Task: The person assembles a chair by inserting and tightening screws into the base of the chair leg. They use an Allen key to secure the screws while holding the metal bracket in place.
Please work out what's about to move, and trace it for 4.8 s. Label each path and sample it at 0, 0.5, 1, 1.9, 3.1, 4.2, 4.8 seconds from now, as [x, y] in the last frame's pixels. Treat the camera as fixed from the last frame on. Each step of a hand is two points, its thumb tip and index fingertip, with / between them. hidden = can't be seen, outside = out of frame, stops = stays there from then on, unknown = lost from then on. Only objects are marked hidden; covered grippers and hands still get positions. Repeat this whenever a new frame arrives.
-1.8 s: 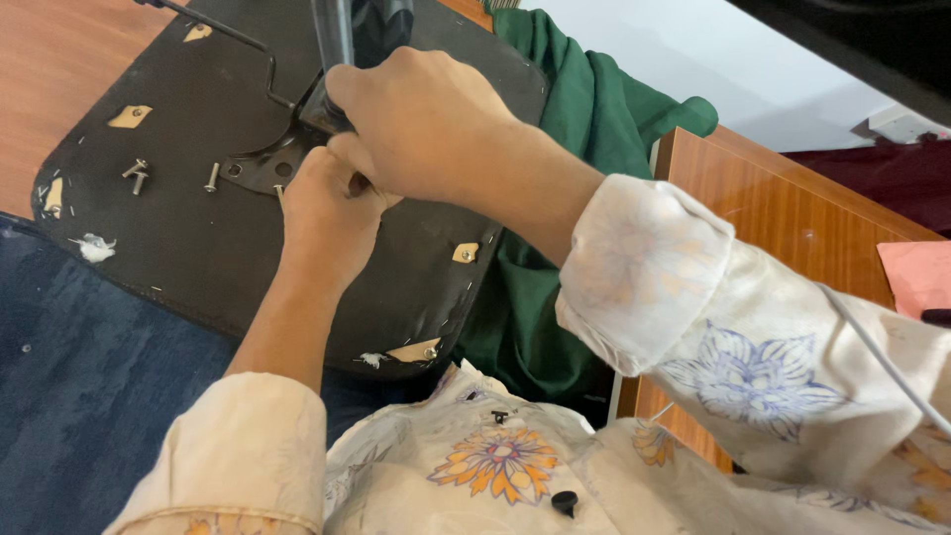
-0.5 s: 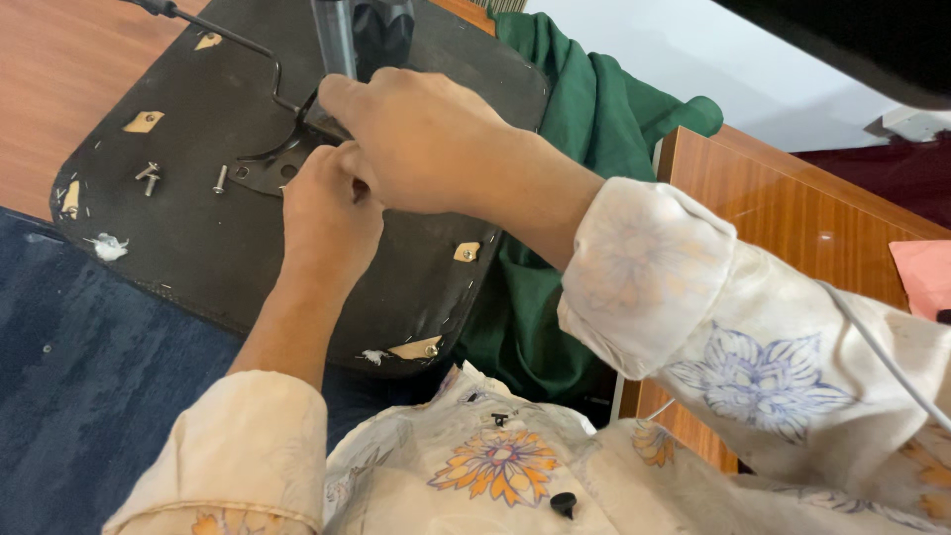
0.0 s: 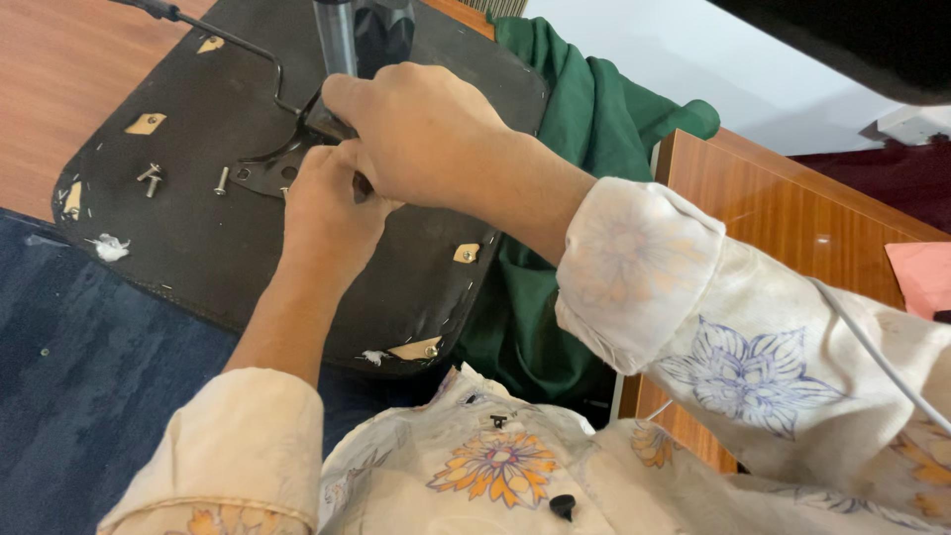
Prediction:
left hand: [396, 194]/[380, 174] [384, 183]/[374, 158] [383, 189]/[375, 176] [386, 181]/[376, 157] [386, 180]/[376, 163] [374, 165]/[359, 134] [367, 171]/[365, 149]
right hand: [359, 160]/[370, 125] [362, 171]/[337, 116] [369, 192]/[346, 127] [359, 164]/[340, 111] [358, 159]/[345, 114] [367, 185]/[335, 124] [370, 181]/[343, 118]

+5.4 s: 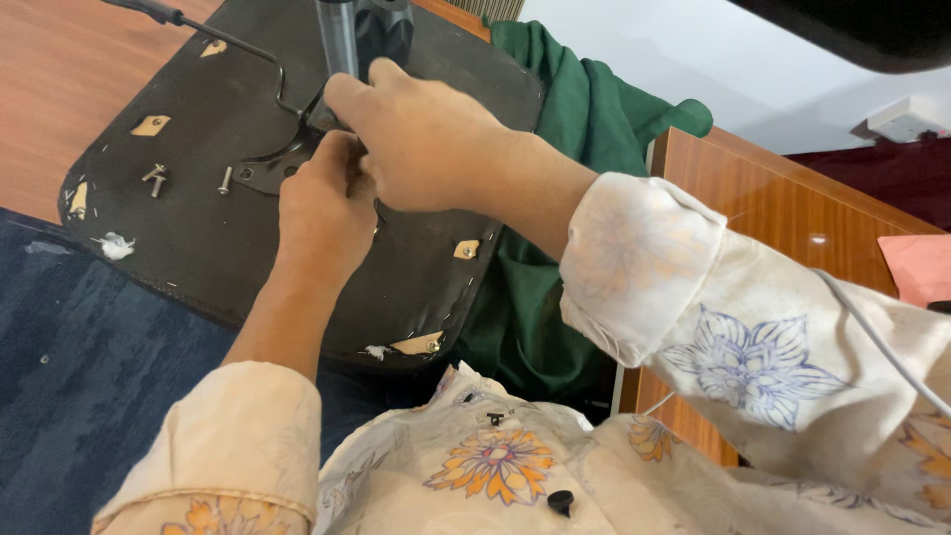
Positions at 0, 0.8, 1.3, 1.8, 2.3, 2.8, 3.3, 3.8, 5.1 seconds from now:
black Allen key: [354, 169] [353, 179] [361, 179] [371, 196] [368, 223] [363, 248] hidden hidden hidden
left hand: [374, 167]/[364, 146] [371, 173]/[370, 145] [379, 179]/[375, 159] [390, 197]/[379, 174] [382, 238]/[369, 217] [386, 241]/[375, 216] [391, 235]/[376, 202] [394, 245]/[382, 224] [400, 245]/[401, 221]
right hand: [374, 173]/[354, 108] [360, 170]/[347, 125] [377, 176]/[354, 133] [385, 186]/[349, 139] [381, 174]/[356, 127] [369, 209]/[331, 139] [367, 195]/[331, 127] [376, 211]/[351, 148] [365, 206]/[337, 160]

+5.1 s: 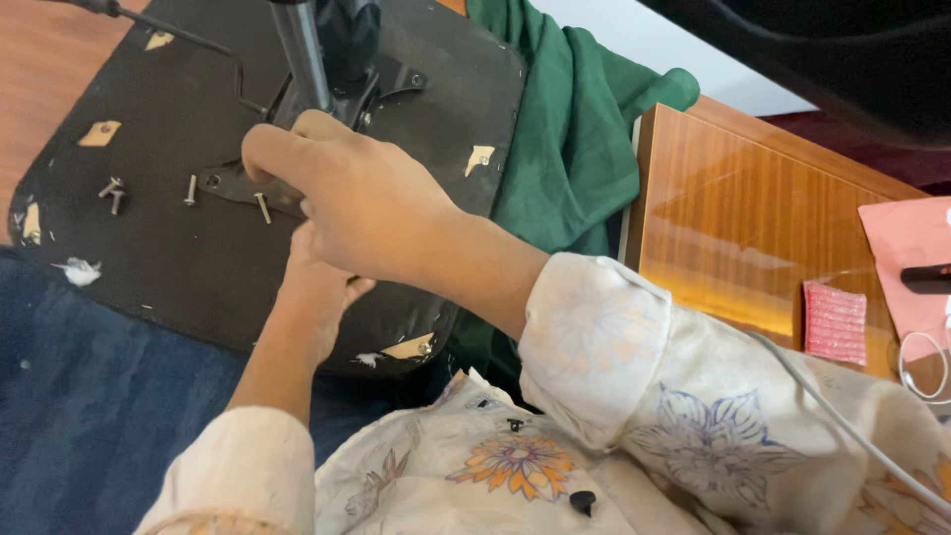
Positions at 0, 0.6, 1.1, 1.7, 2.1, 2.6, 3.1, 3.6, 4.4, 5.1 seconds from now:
left hand: [357, 243]/[359, 214] [448, 392]/[454, 394] [419, 426]/[426, 421] [401, 405]/[390, 396] [409, 415]/[395, 402] [410, 415]/[401, 407] [417, 422]/[401, 409] [414, 422]/[402, 412] [410, 420]/[406, 411] [413, 413]/[412, 407]
right hand: [305, 218]/[263, 171] [282, 209]/[225, 180] [302, 205]/[237, 177] [263, 192]/[245, 158] [287, 184]/[252, 144] [293, 192]/[269, 150] [270, 191]/[246, 129] [261, 177]/[249, 134] [276, 178]/[262, 134] [308, 220]/[253, 173]

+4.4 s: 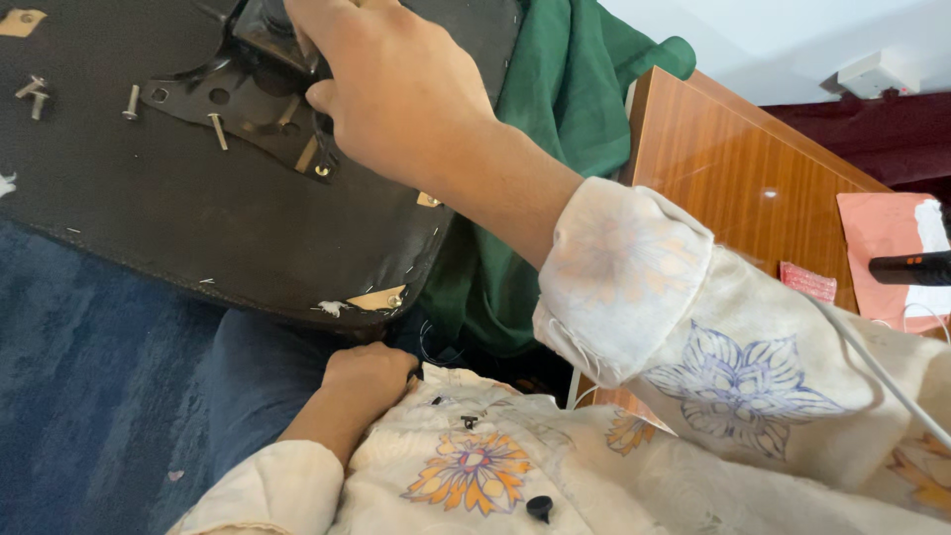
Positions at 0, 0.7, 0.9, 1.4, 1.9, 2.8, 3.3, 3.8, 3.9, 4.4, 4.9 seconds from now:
black Allen key: hidden [420, 365] [422, 364] [384, 280] [337, 173] [328, 157] [322, 157] [311, 148] [308, 146] [307, 141] [328, 111]
left hand: [415, 382]/[409, 374] [418, 376]/[415, 370] [416, 373]/[413, 370] [411, 332]/[396, 342] [354, 191]/[327, 152] [341, 164]/[326, 143] [334, 143]/[322, 123] [332, 125]/[320, 99] [329, 131]/[323, 104] [338, 125]/[322, 115] [355, 115]/[344, 92]
right hand: [319, 92]/[313, 37] [349, 143]/[300, 77] [355, 153]/[304, 83] [337, 140]/[323, 88] [364, 137]/[340, 66] [353, 155]/[328, 63] [312, 110]/[348, 67] [303, 114]/[313, 62] [313, 112]/[336, 72] [323, 134]/[290, 69] [351, 107]/[337, 57]

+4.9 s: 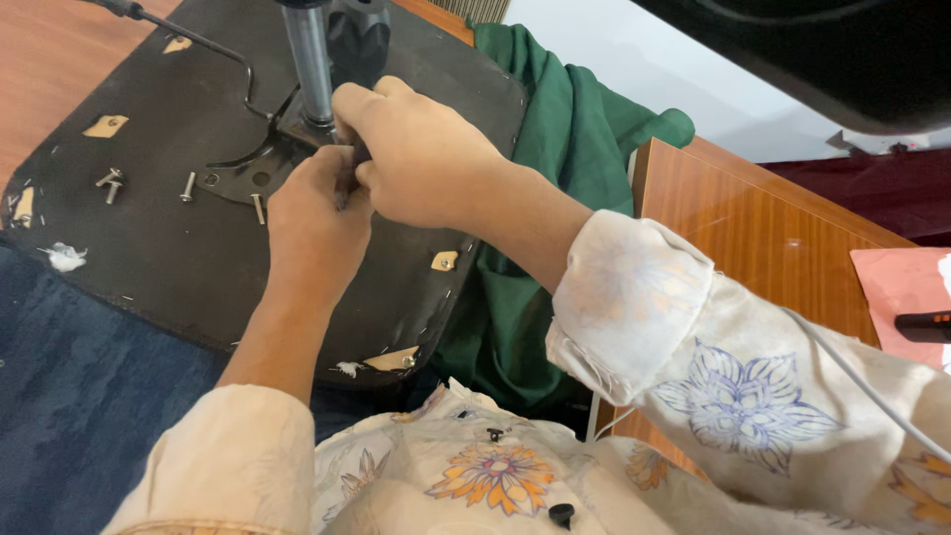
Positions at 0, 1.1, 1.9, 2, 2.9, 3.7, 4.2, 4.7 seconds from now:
left hand: [370, 180]/[361, 161] [351, 180]/[349, 166] [350, 174]/[356, 159] [348, 179]/[354, 162] [364, 175]/[362, 160] [366, 179]/[365, 163] [371, 188]/[369, 177] [369, 196]/[370, 180]
right hand: [367, 175]/[357, 135] [331, 158]/[355, 116] [362, 174]/[341, 139] [360, 174]/[341, 143] [360, 176]/[350, 143] [363, 174]/[350, 147] [352, 167]/[356, 131] [344, 169]/[355, 127]

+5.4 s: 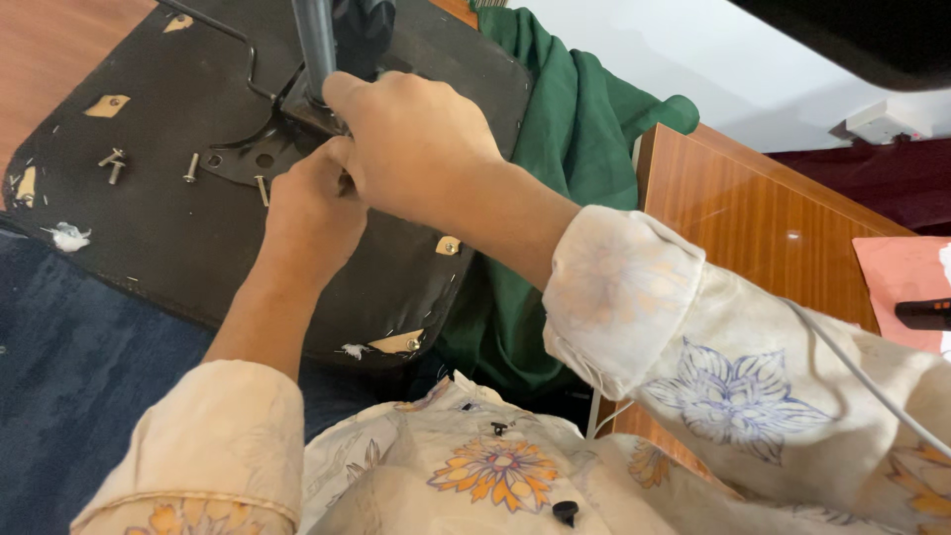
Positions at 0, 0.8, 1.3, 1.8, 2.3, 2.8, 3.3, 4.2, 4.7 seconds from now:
black Allen key: [345, 181] [358, 199] [358, 181] [352, 191] [348, 183] [362, 168] [355, 198] [349, 192] [344, 195]
left hand: [366, 178]/[364, 163] [375, 182]/[364, 162] [378, 186]/[371, 165] [383, 183]/[374, 172] [393, 183]/[381, 166] [381, 186]/[370, 166] [370, 193]/[371, 172] [354, 187]/[363, 175] [361, 181]/[357, 177]
right hand: [340, 154]/[363, 125] [364, 188]/[373, 161] [381, 194]/[359, 146] [362, 164]/[388, 142] [351, 145]/[378, 131] [379, 181]/[362, 142] [358, 171]/[380, 135] [350, 161]/[348, 114] [337, 163]/[354, 131]

